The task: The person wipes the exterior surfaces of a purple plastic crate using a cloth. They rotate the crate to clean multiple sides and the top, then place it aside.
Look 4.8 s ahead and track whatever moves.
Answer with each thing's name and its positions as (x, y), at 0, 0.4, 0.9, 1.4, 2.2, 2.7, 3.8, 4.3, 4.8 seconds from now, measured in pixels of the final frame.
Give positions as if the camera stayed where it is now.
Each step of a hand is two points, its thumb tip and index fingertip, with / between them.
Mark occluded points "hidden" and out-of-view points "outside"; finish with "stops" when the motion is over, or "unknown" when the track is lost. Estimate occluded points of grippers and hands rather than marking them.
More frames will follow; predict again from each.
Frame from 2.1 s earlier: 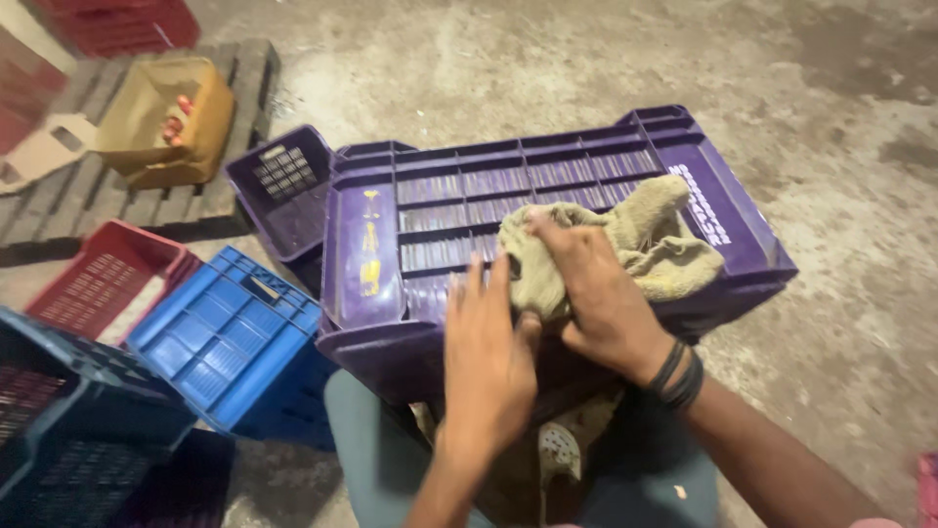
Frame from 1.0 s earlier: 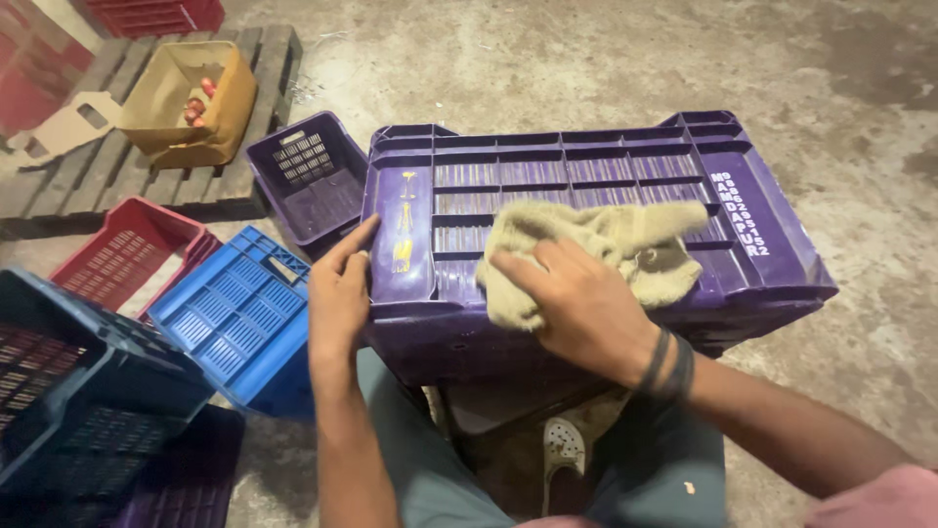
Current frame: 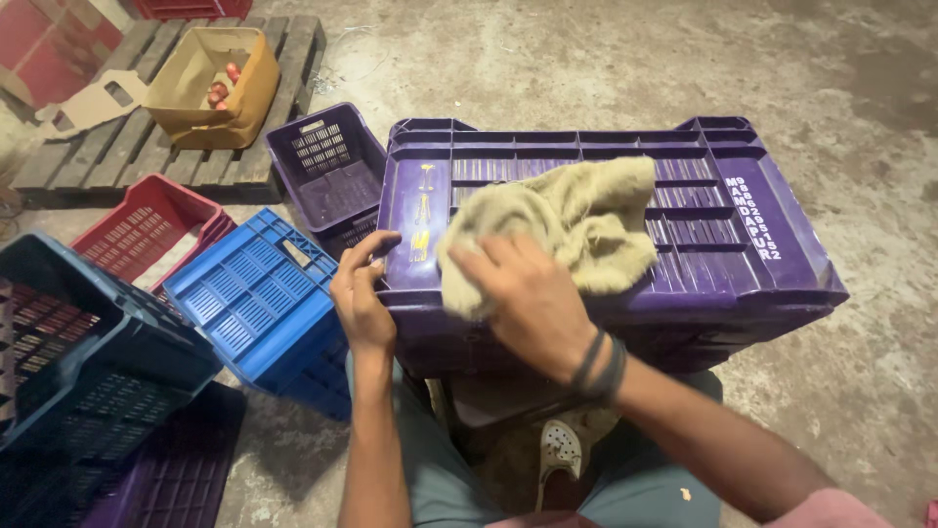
beige cloth: (550, 227) (578, 190) (551, 207) (528, 204) (518, 183) (489, 135) (578, 267) (578, 264) (700, 219)
left hand: (372, 266)/(392, 236) (370, 265)/(393, 237) (374, 268)/(394, 238) (378, 269)/(363, 225) (367, 279)/(382, 272) (355, 294)/(377, 299) (358, 301)/(385, 286) (449, 247)/(422, 218) (476, 320)/(434, 265)
right hand: (493, 291)/(454, 253) (477, 180)/(479, 163) (473, 240)/(446, 212) (415, 203)/(399, 181) (410, 199)/(410, 185) (487, 134)/(473, 116) (504, 330)/(466, 274) (549, 310)/(523, 263) (665, 199)/(673, 145)

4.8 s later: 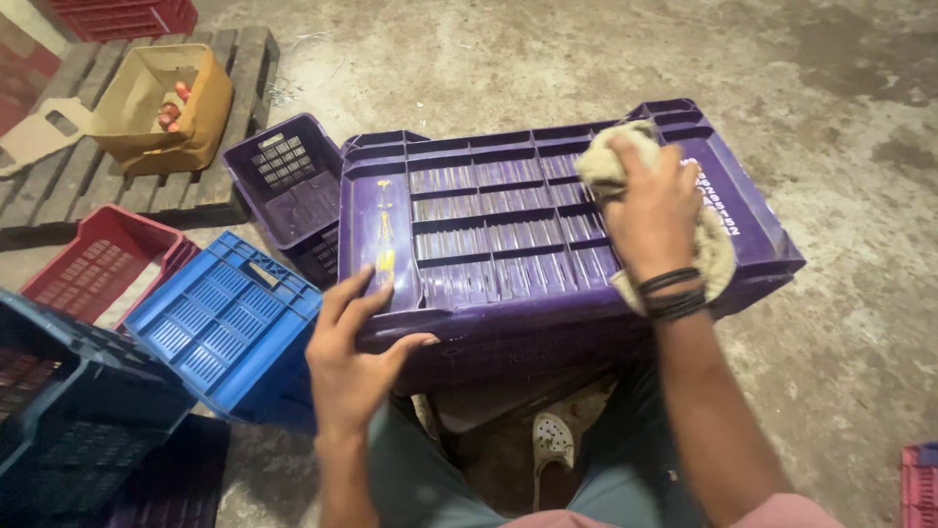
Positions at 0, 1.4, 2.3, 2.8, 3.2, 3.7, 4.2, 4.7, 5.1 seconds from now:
large purple plastic crate: (564, 242) (548, 242) (549, 233) (543, 248) (541, 246) (544, 253) (554, 254) (559, 250) (550, 259)
beige cloth: (652, 213) (498, 263) (461, 276) (465, 177) (464, 271) (408, 178) (428, 232) (470, 189) (594, 165)
left hand: (434, 338)/(387, 288) (373, 330)/(370, 306) (407, 331)/(370, 305) (378, 332)/(370, 305) (364, 346)/(357, 306) (350, 339)/(315, 304) (343, 344)/(325, 302) (350, 346)/(332, 307) (344, 350)/(328, 311)
right hand: (618, 196)/(617, 142) (479, 295)/(438, 271) (431, 311)/(394, 287) (430, 191)/(401, 175) (440, 325)/(385, 311) (370, 187)/(341, 159) (394, 254)/(354, 243) (485, 197)/(450, 168) (605, 172)/(587, 123)

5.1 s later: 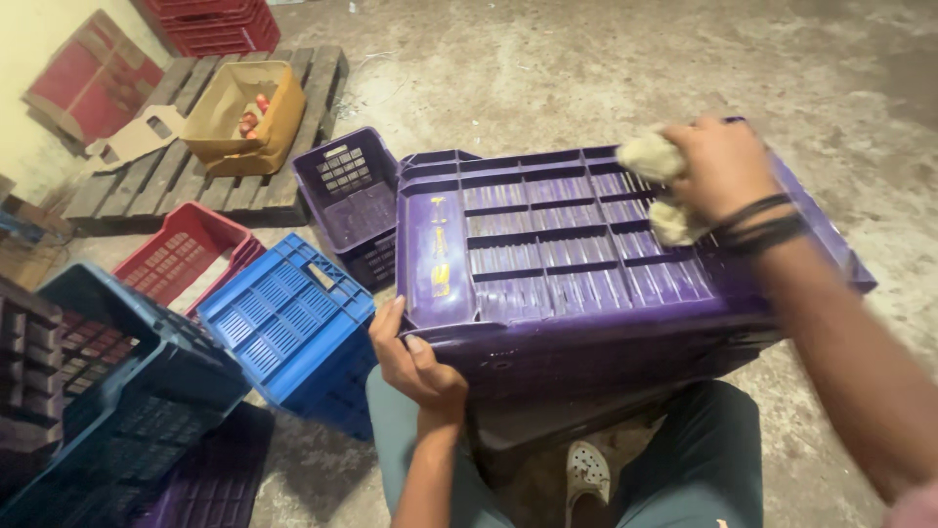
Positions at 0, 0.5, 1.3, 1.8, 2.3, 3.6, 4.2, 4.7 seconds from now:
large purple plastic crate: (619, 267) (621, 267) (628, 266) (627, 267) (639, 267) (641, 264) (639, 267) (646, 268)
beige cloth: (664, 179) (587, 175) (763, 178) (839, 267) (606, 259) (643, 225) (597, 172) (555, 297)
left hand: (411, 338)/(398, 301) (414, 339)/(398, 300) (413, 330)/(401, 293) (410, 319)/(398, 287) (407, 310)/(398, 277) (507, 352)/(464, 311) (504, 358)/(461, 315) (514, 360)/(425, 289)
right hand: (675, 187)/(659, 136) (603, 192)/(579, 162) (787, 175)/(762, 136) (858, 284)/(853, 219) (554, 281)/(515, 226) (629, 239)/(601, 198) (581, 171)/(559, 143) (535, 321)/(488, 289)

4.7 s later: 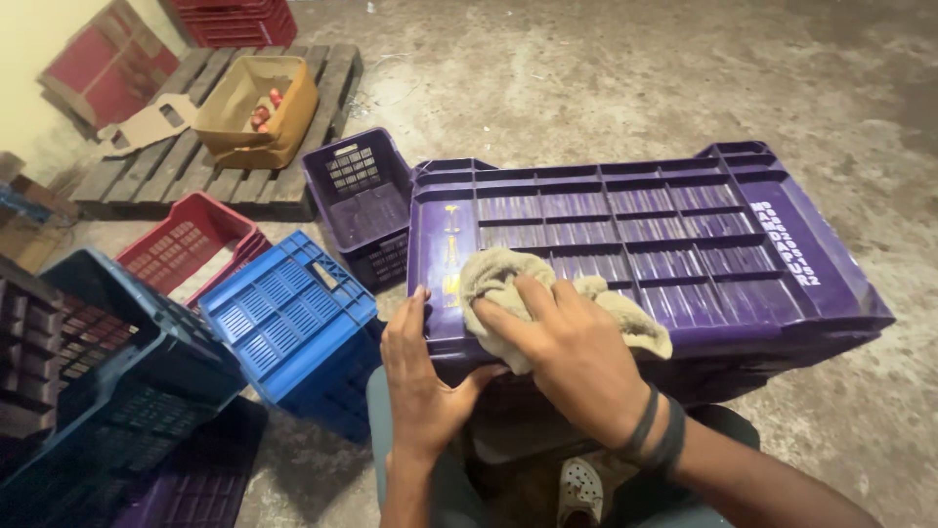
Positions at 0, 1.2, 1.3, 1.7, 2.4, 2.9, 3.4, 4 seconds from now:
beige cloth: (545, 305) (603, 191) (675, 190) (677, 236) (763, 231) (591, 315) (878, 277) (801, 291)
left hand: (502, 366)/(417, 290) (430, 342)/(430, 312) (432, 344)/(429, 312) (434, 349)/(429, 317) stops
right hand: (524, 329)/(478, 294) (622, 221)/(606, 179) (701, 228)/(681, 175) (685, 259)/(691, 213) (767, 277)/(782, 209) (584, 334)/(557, 308) (841, 291)/(876, 255) (778, 318)/(808, 287)

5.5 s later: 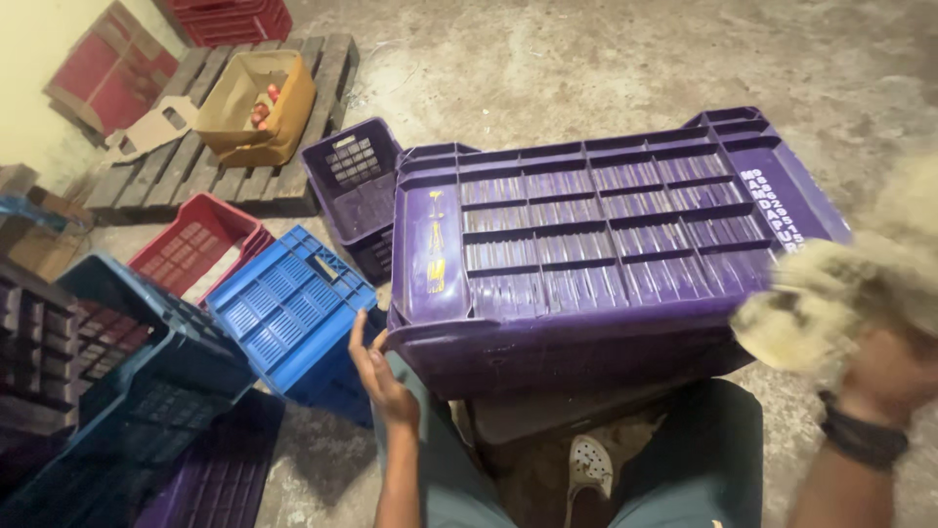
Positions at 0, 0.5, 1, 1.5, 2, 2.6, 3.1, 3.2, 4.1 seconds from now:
large purple plastic crate: (619, 257) (612, 249) (609, 170) (612, 296) (599, 261) (583, 262) (593, 269) stops
beige cloth: (835, 293) (788, 345) (846, 401) (871, 143) (840, 154) (797, 229) (750, 160) (780, 200) (784, 218)
left hand: (371, 355)/(363, 319) (407, 323)/(424, 318) (227, 243)/(302, 211) (303, 240)/(389, 230) (405, 214)/(419, 229) (696, 240)/(659, 206) (702, 273)/(648, 219) (697, 270)/(643, 219) (690, 266)/(658, 229)
right hand: outside/(887, 233) (819, 309)/(793, 291) (921, 187)/(902, 177) (849, 171)/(844, 161) (822, 161)/(830, 144) (796, 266)/(787, 226) (758, 168)/(754, 146) (789, 216)/(777, 192) (773, 224)/(778, 202)

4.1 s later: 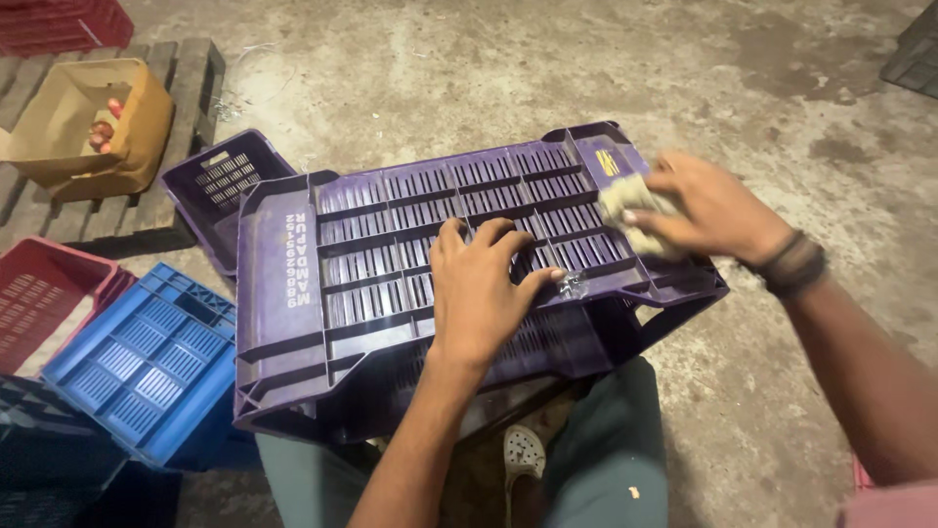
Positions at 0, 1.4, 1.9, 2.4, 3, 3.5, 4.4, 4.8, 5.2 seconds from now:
large purple plastic crate: (472, 282) (478, 288) (472, 284) (475, 290) (469, 294) (474, 293) (368, 317) stops
beige cloth: (642, 214) (632, 221) (609, 158) (570, 189) (539, 168) (534, 160) (521, 156) (528, 166) (542, 189)
left hand: (560, 275)/(528, 240) (556, 284)/(528, 240) (555, 276)/(526, 239) (585, 283)/(498, 193) (578, 281)/(508, 203) (599, 265)/(544, 187) (551, 452)/(450, 234) (469, 465)/(391, 246) (397, 426)/(314, 224)
right hand: (634, 221)/(637, 199) (566, 218)/(560, 194) (524, 147)/(551, 122) (540, 174)/(550, 175) (534, 212)/(530, 134) (538, 192)/(525, 160) (540, 185)/(538, 147) (549, 186)/(551, 149) (542, 209)/(541, 166)

